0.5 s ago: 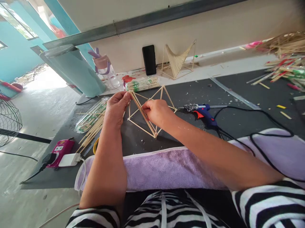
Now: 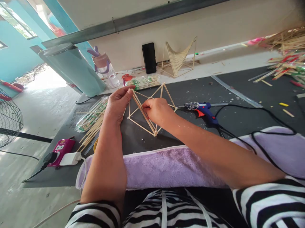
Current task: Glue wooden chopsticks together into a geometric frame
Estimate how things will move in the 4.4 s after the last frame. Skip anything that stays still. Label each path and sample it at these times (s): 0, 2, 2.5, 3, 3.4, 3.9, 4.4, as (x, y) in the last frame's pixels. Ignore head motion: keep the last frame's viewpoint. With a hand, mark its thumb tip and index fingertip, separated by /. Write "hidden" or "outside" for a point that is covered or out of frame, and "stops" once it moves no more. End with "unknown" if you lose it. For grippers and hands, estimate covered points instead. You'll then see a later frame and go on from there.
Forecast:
left hand: (134, 89)/(135, 88) (135, 102)/(130, 94) (139, 99)/(139, 106) (140, 98)/(139, 105) (141, 98)/(140, 105) (144, 102)/(140, 106) (144, 103)/(140, 107)
right hand: (145, 108)/(141, 111) (145, 109)/(141, 110) (145, 109)/(141, 110) (144, 109)/(140, 111) (144, 109)/(141, 111) (144, 108)/(142, 111) (152, 107)/(151, 109)

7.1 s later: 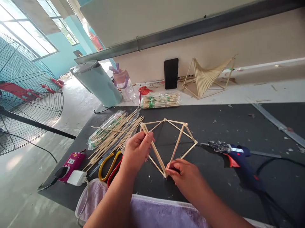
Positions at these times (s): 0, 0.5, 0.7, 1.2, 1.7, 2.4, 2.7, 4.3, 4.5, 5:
left hand: (153, 133)/(153, 142) (154, 134)/(155, 140) (155, 136)/(156, 137) (149, 136)/(155, 133) (156, 142)/(156, 137) (155, 140)/(155, 138) (151, 138)/(153, 137) (155, 123)/(156, 121) (153, 121)/(154, 117) (145, 123)/(147, 119)
right hand: (169, 169)/(167, 176) (168, 168)/(167, 174) (168, 168)/(168, 172) (167, 168)/(168, 170) (167, 167)/(168, 169) (167, 167)/(168, 170) (167, 167)/(168, 170) (167, 168)/(168, 171) (167, 168)/(168, 172) (167, 167)/(167, 169)

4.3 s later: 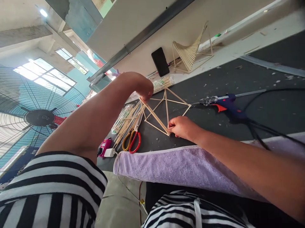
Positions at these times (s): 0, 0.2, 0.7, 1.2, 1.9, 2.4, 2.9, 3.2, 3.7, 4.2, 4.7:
left hand: (149, 97)/(149, 96) (145, 95)/(147, 94) (139, 96)/(142, 96) (141, 102)/(143, 98) (143, 100)/(142, 100) (143, 101)/(143, 99) (147, 100)/(147, 97) (145, 99)/(144, 94) (163, 123)/(161, 124) (166, 124)/(165, 125) (168, 126)/(168, 127)

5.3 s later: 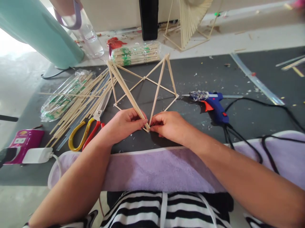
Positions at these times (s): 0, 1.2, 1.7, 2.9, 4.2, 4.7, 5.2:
wooden chopstick: (130, 96) (130, 95) (131, 96) (132, 102) (131, 103) (131, 99) (130, 100)
left hand: (148, 121)/(147, 122) (147, 121)/(147, 123) (148, 121)/(148, 124) (122, 79)/(129, 84) (137, 98)/(139, 104) (138, 95)/(139, 101) (137, 95)/(139, 102)
right hand: (152, 129)/(149, 130) (152, 129)/(146, 128) (150, 128)/(147, 129) (150, 129)/(146, 131) (150, 129)/(146, 130) (154, 129)/(147, 128) (153, 117)/(149, 121)

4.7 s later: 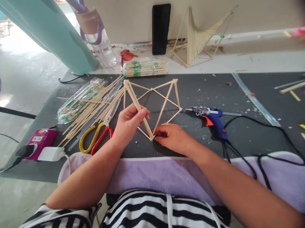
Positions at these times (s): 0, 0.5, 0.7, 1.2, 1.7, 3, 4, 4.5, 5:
left hand: (147, 109)/(147, 113) (146, 109)/(147, 114) (146, 109)/(147, 114) (145, 109)/(147, 113) (144, 109)/(147, 111) (132, 101)/(139, 101) (144, 108)/(146, 107) (146, 109)/(147, 112) (144, 109)/(147, 112)
right hand: (157, 138)/(151, 136) (158, 127)/(154, 131) (161, 122)/(163, 131) (165, 117)/(163, 120) (160, 127)/(156, 125) (153, 136)/(154, 139) stops

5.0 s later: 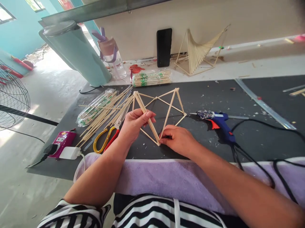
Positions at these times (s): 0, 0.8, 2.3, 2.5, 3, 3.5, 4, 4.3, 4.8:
left hand: (152, 112)/(154, 115) (151, 110)/(154, 112) (154, 119)/(157, 121) (146, 110)/(151, 113) (148, 110)/(149, 113) (158, 127)/(157, 124) (157, 125)/(157, 125) (145, 106)/(149, 110) (145, 107)/(149, 110)

